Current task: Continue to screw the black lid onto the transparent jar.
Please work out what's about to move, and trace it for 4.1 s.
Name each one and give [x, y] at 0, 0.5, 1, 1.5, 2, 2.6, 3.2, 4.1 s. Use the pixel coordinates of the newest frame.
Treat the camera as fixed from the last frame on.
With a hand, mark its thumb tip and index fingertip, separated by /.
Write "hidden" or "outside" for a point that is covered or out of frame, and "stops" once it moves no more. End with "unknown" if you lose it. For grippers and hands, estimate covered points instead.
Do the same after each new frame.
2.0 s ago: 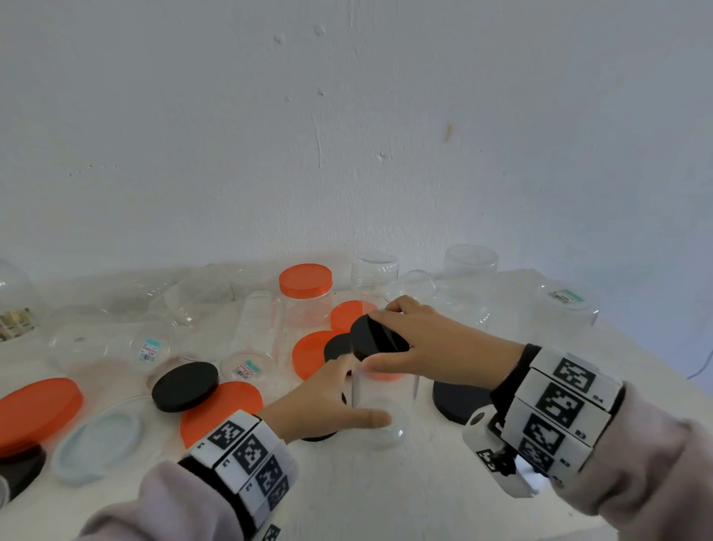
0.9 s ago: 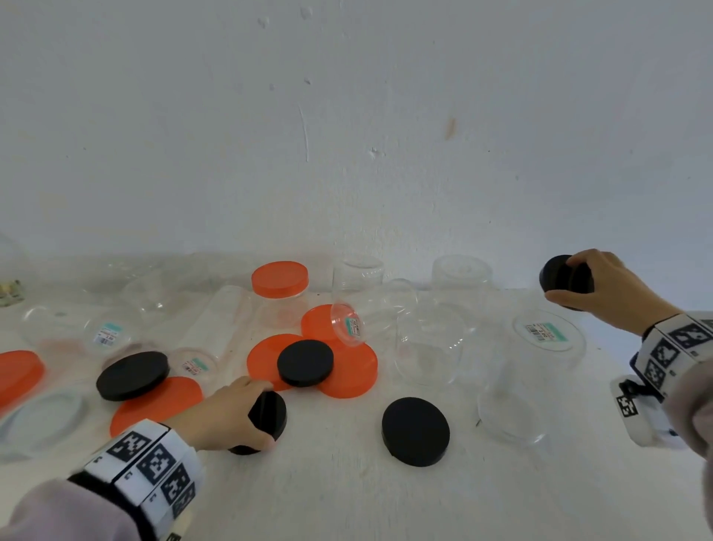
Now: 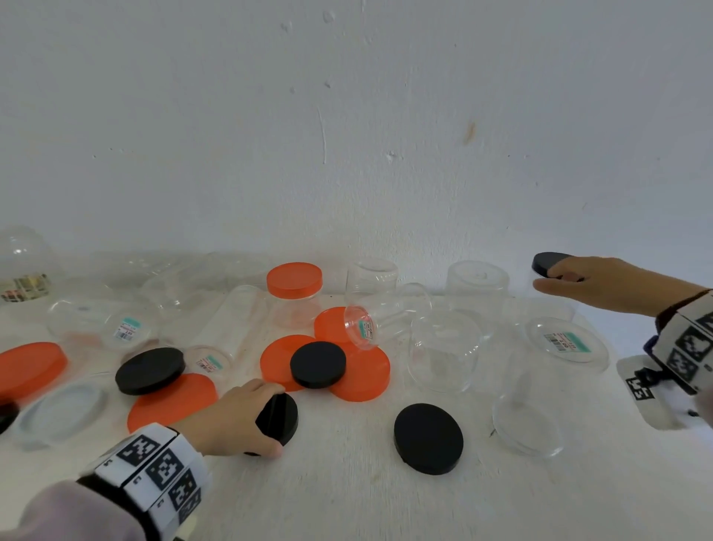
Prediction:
transparent jar with black lid: [548, 299] [534, 298] stops
transparent jar: [530, 404] [530, 404] [382, 363] [309, 382] [309, 384] [310, 402] stops
black lid: [273, 422] [263, 418] [235, 354] [199, 320] [220, 316] [282, 345] [286, 346] [288, 342]
left hand: [285, 445]/[289, 384] [286, 434]/[290, 383] [255, 343]/[260, 327] [219, 300]/[241, 293] [264, 319]/[273, 286] [325, 372]/[322, 315] [300, 414]/[295, 326] [315, 407]/[304, 329]
right hand: [529, 282]/[564, 298] [531, 382]/[504, 324] [417, 376]/[434, 364] [306, 438]/[326, 412] [301, 458]/[327, 378] [292, 422]/[313, 331] [303, 375]/[309, 292] [296, 373]/[259, 326]

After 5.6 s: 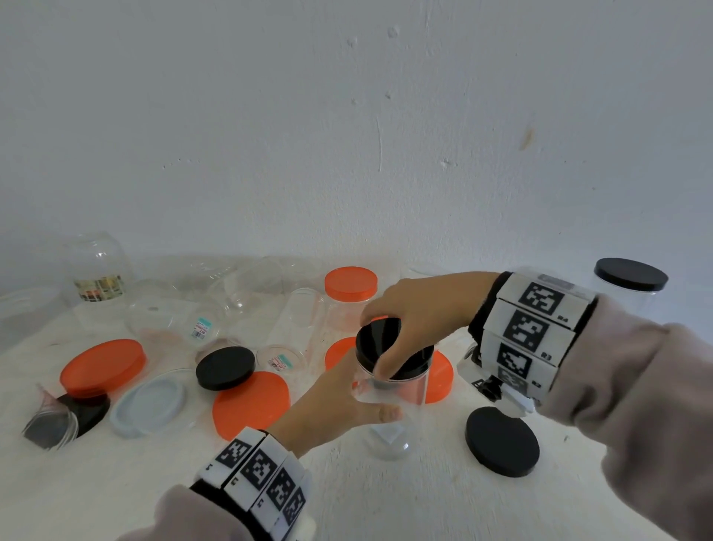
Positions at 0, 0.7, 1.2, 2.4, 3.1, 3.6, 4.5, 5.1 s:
right hand: [365, 373]/[363, 333] [358, 369]/[369, 327] [359, 373]/[374, 333] [364, 373]/[357, 326] [370, 380]/[351, 319] [360, 378]/[358, 321] stops

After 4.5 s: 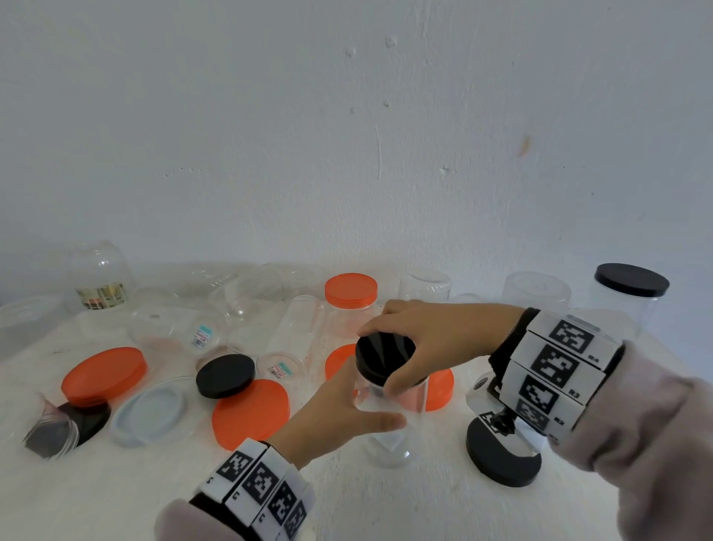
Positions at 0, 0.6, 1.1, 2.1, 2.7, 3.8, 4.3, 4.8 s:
transparent jar: [391, 408] [392, 409] [391, 410] [403, 404] [682, 295] [685, 358] stops
black lid: [391, 358] [392, 358] [389, 358] [410, 360] outside [691, 318] stops
transparent jar: [292, 340] [292, 340] [292, 340] [292, 340] [298, 335] [329, 331] [370, 372] [403, 392]
black lid: [502, 452] [502, 452] [502, 452] [502, 452] [502, 452] [502, 452] [495, 447] [481, 371]
left hand: [405, 414]/[385, 343] [406, 415]/[386, 342] [408, 415]/[387, 342] [324, 343]/[309, 307] [311, 346]/[273, 315] [314, 311]/[322, 341] [391, 395]/[370, 358] [416, 443]/[404, 358]
right hand: [375, 388]/[353, 333] [364, 387]/[354, 330] [373, 387]/[352, 332] [387, 391]/[380, 326] [667, 299]/outside [600, 328]/[607, 296] [485, 492]/[459, 416] [455, 379]/[447, 331]

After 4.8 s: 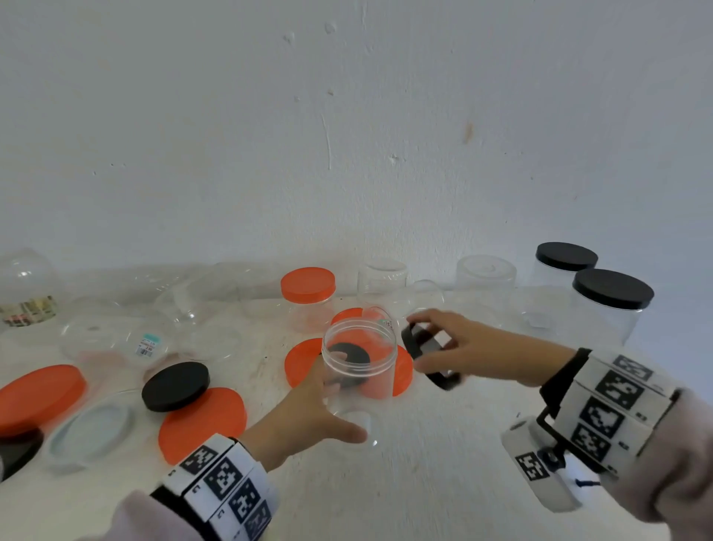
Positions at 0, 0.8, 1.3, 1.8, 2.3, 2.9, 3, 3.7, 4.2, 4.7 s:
transparent jar: [359, 382] [352, 397] stops
black lid: [431, 354] [351, 342] stops
left hand: [374, 431]/[360, 348] [374, 399]/[348, 336] stops
right hand: [408, 363]/[400, 318] [350, 371]/[305, 327] [330, 377]/[312, 330] [345, 376]/[312, 328] [349, 376]/[310, 324] [350, 374]/[308, 325] [347, 374]/[308, 328] [331, 378]/[318, 329] [331, 376]/[319, 326] [335, 382]/[322, 333]

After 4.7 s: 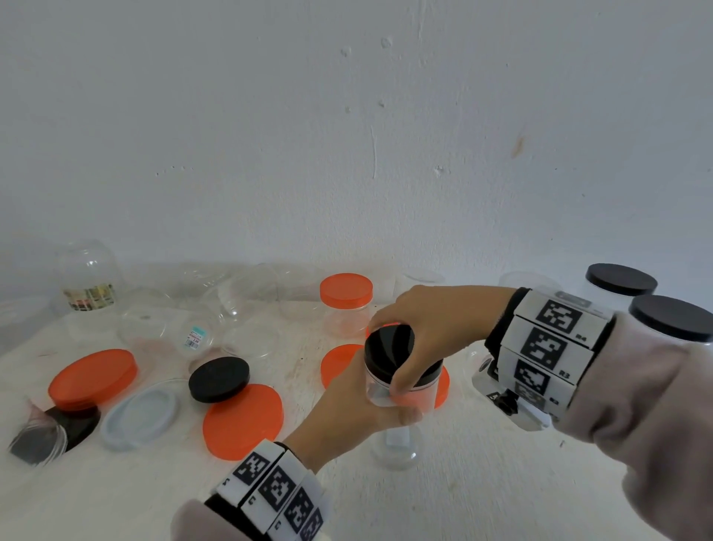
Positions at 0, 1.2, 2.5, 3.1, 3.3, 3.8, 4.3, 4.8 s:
right hand: [381, 390]/[367, 341] [395, 390]/[365, 336] [377, 388]/[389, 342] [386, 393]/[372, 337] [403, 391]/[361, 337] [402, 392]/[362, 334] [395, 394]/[356, 338] [400, 395]/[353, 341]

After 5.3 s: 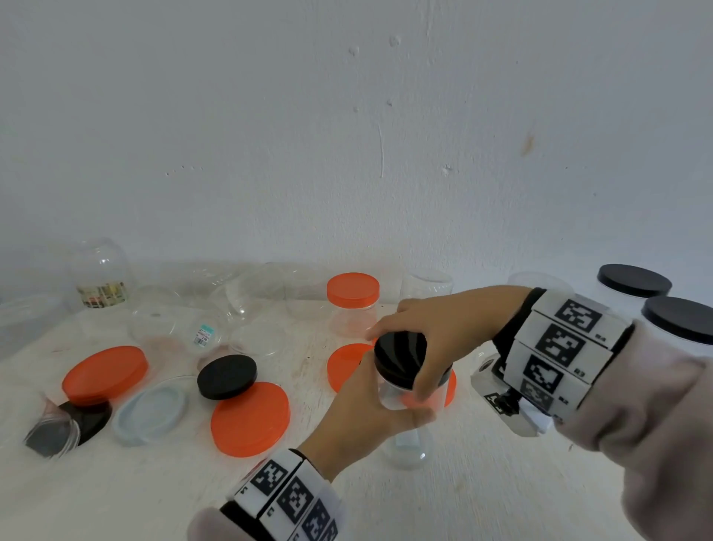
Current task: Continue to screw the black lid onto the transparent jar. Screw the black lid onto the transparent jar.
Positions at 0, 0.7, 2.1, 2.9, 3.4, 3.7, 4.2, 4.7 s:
transparent jar: [409, 412] [409, 411] [407, 412] [426, 409] [647, 379] [602, 357] [587, 347] [592, 340]
black lid: [412, 359] [413, 358] [409, 363] [449, 365] [655, 337] [613, 315] [592, 295] [606, 302]
small black lid: hidden hidden hidden [384, 373] [392, 370] [394, 370] [377, 354] [358, 345]
left hand: [436, 412]/[404, 344] [437, 412]/[404, 344] [435, 415]/[407, 351] [402, 426]/[392, 352] [404, 391]/[388, 341] [410, 393]/[390, 344] [400, 374]/[373, 327] [385, 354]/[353, 314]
right hand: [403, 397]/[365, 342] [399, 392]/[366, 339] [389, 385]/[378, 342] [421, 391]/[411, 329] [610, 356]/[625, 308] [572, 330]/[592, 295] [553, 299]/[571, 298] [439, 358]/[411, 303]

